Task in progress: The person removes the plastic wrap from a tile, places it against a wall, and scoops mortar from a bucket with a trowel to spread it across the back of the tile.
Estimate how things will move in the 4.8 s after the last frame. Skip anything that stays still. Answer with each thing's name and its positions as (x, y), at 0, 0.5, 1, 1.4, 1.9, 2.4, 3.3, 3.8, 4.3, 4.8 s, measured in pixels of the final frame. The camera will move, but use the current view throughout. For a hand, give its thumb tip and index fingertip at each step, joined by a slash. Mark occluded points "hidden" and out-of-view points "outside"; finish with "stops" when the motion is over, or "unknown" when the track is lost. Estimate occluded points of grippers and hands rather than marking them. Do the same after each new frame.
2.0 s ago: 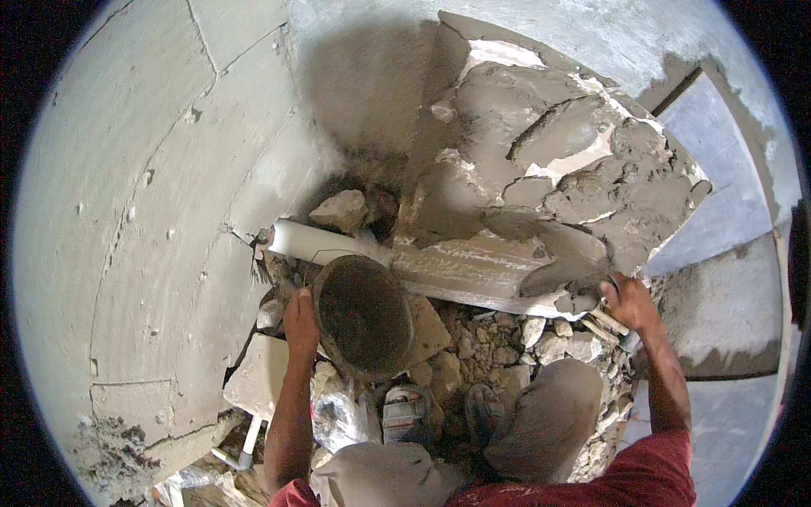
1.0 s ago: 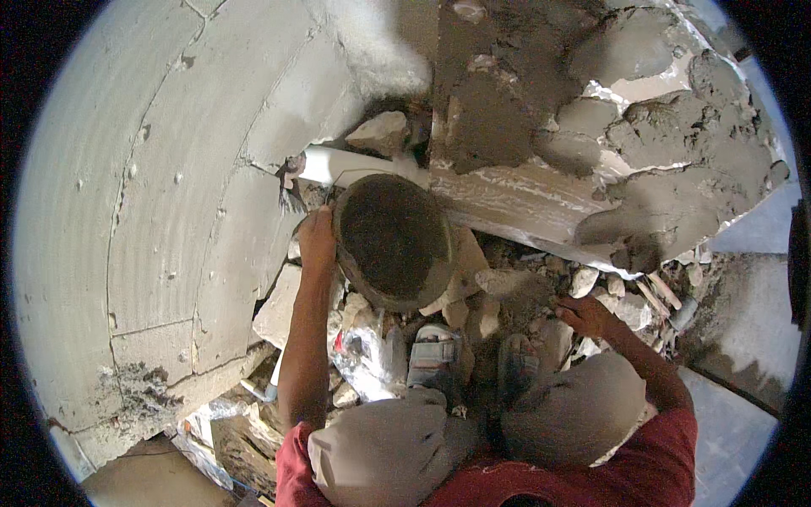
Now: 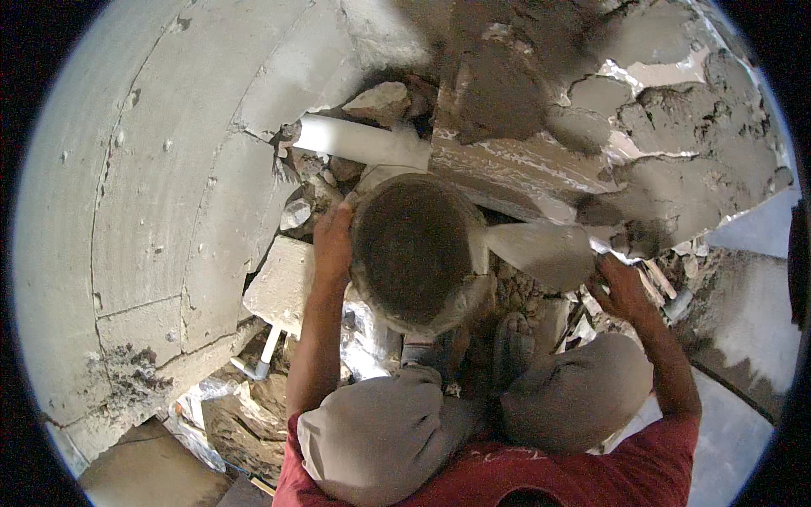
black mortar bucket: (416, 253) (442, 245) (420, 249) (417, 249) (413, 250) (414, 252) (420, 235) (424, 230) (420, 234) (426, 237)
trowel with wooden handle: (554, 256) (483, 303) (526, 250) (622, 195) (695, 192) (511, 191) (466, 226) (432, 262) (405, 255) (447, 253)
left hand: (341, 207)/(356, 210) (378, 193)/(385, 194) (342, 206)/(357, 205) (346, 209)/(356, 210) (343, 214)/(352, 219) (339, 215)/(356, 218) (352, 204)/(358, 198) (357, 218)/(360, 206) (350, 223)/(356, 212) (358, 217)/(364, 210)
right hand: (592, 285)/(594, 262) (524, 329)/(516, 303) (549, 300)/(555, 267) (647, 237)/(655, 216) (731, 247)/(735, 235) (542, 228)/(549, 210) (503, 275)/(503, 254) (446, 312)/(437, 282) (439, 294)/(434, 267) (482, 279)/(466, 253)

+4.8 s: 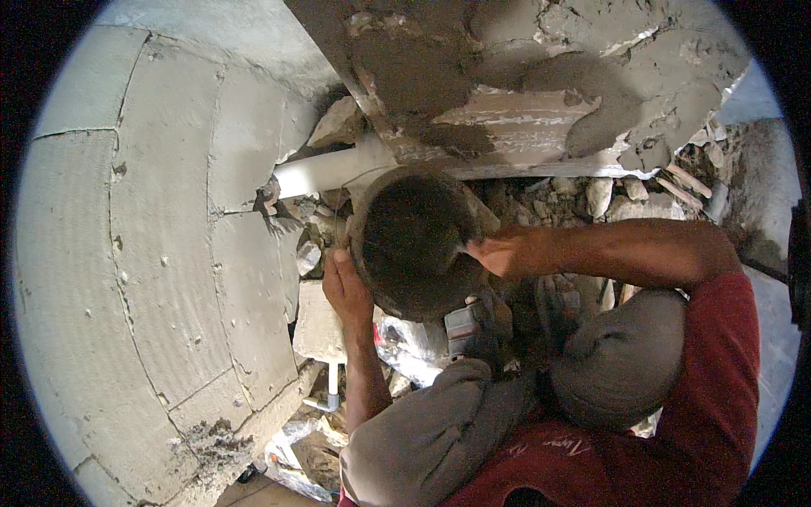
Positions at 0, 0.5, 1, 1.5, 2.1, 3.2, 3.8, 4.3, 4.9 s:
black mortar bucket: (416, 241) (417, 237) (421, 234) (414, 230) (422, 223) (421, 228) (427, 223) (430, 225) (416, 224)
trowel with wooden handle: (444, 247) (438, 241) (411, 252) (444, 233) (424, 212) (421, 187) (436, 185) (459, 208) (474, 225)
left hand: (341, 252)/(349, 238) (341, 247)/(350, 231) (341, 245)/(349, 227) (338, 239)/(346, 225) (360, 230)/(358, 220) (354, 224)/(361, 224) (366, 218)/(373, 217) (371, 219)/(375, 211) (346, 235)/(352, 227)
right hand: (489, 259)/(463, 239) (484, 254)/(462, 234) (461, 263)/(445, 246) (489, 246)/(471, 229) (482, 236)/(462, 210) (486, 190)/(474, 176) (501, 192)/(493, 178) (508, 236)/(511, 214) (487, 256)/(498, 250)

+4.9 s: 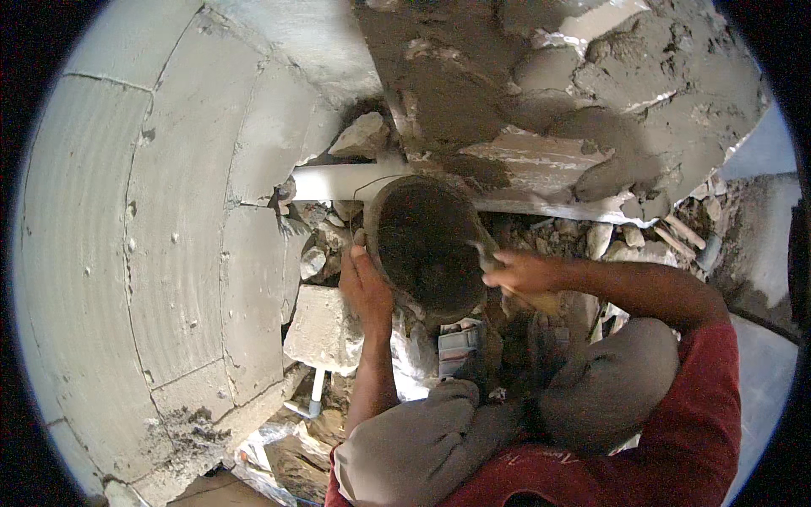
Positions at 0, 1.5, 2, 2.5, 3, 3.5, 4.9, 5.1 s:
black mortar bucket: (427, 246) (426, 262) (432, 253) (441, 246) (416, 244) (383, 251) (424, 244) (445, 242)
trowel with wooden handle: (479, 253) (448, 279) (443, 249) (447, 227) (460, 266) (524, 261) (475, 291) (471, 253)
left hand: (360, 247)/(365, 240) (350, 256)/(358, 246) (359, 247)/(366, 235) (385, 241)/(387, 239) (340, 239)/(352, 236) (308, 258)/(320, 250) (354, 231)/(362, 225) (388, 233)/(391, 230)
right hand: (489, 284)/(499, 280) (480, 305)/(473, 291) (485, 287)/(485, 269) (489, 262)/(484, 237) (514, 294)/(501, 267) (560, 282)/(565, 261) (521, 312)/(511, 291) (517, 267)/(514, 249)

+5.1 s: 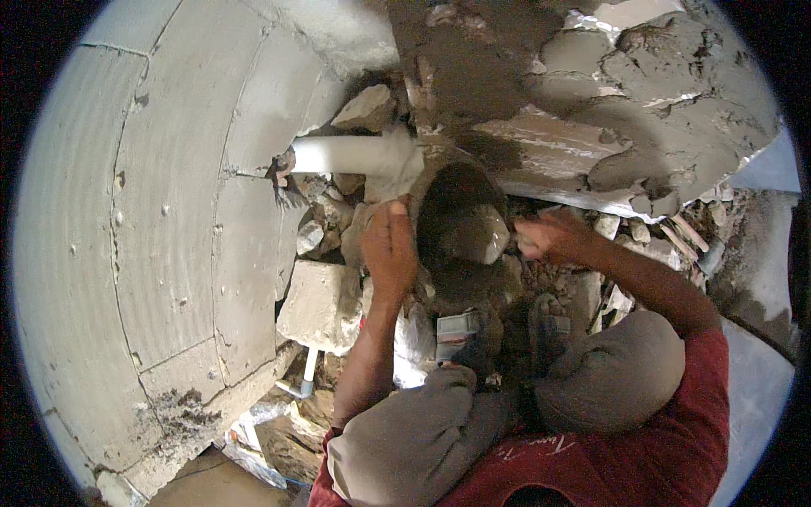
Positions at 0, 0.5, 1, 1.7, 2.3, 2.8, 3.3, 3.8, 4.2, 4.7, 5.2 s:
black mortar bucket: (456, 222) (465, 231) (452, 238) (430, 233) (422, 228) (409, 228) (421, 223) (440, 225) (447, 239) (428, 231) (394, 232)
trowel with wooden handle: (479, 234) (473, 217) (451, 270) (596, 185) (650, 148) (526, 188) (488, 187) (468, 200) (487, 295) (494, 232) (539, 144)
left hand: (397, 208)/(400, 205) (409, 213)/(413, 205) (386, 235)/(395, 223) (356, 219)/(365, 211) (351, 213)/(360, 218) (330, 214)/(343, 210) (346, 206)/(354, 206) (385, 202)/(393, 204) (399, 243)/(401, 230) (351, 218)/(365, 218) (317, 242)/(334, 237)
right hand: (525, 253)/(524, 235) (516, 232)/(518, 225) (492, 289)/(492, 272) (632, 225)/(643, 202) (698, 207)/(707, 189) (574, 223)/(579, 209) (547, 215)/(548, 189) (507, 240)/(500, 218) (489, 318)/(499, 305) (569, 272)/(552, 263) (596, 218)/(597, 180)

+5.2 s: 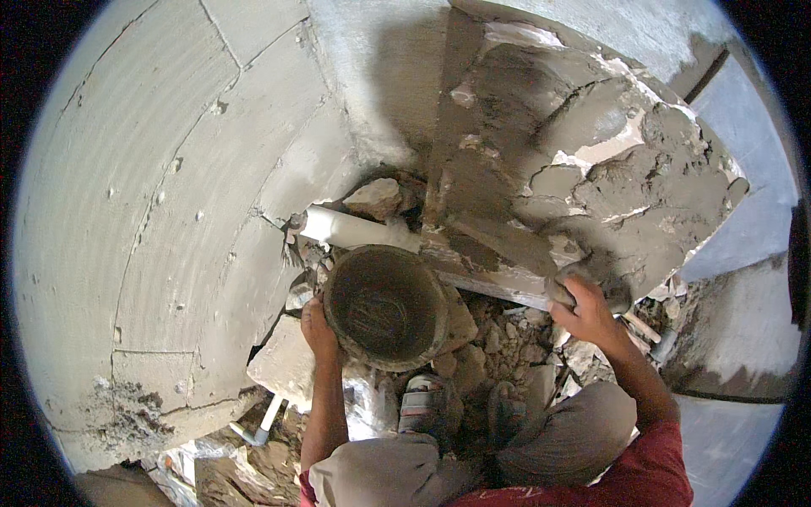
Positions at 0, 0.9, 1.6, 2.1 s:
trowel with wooden handle: (517, 251) (456, 124) (467, 146) (516, 34)
right hand: (555, 309)/(558, 280) (526, 174)/(498, 135) (511, 173)/(492, 195) (536, 97)/(542, 68)

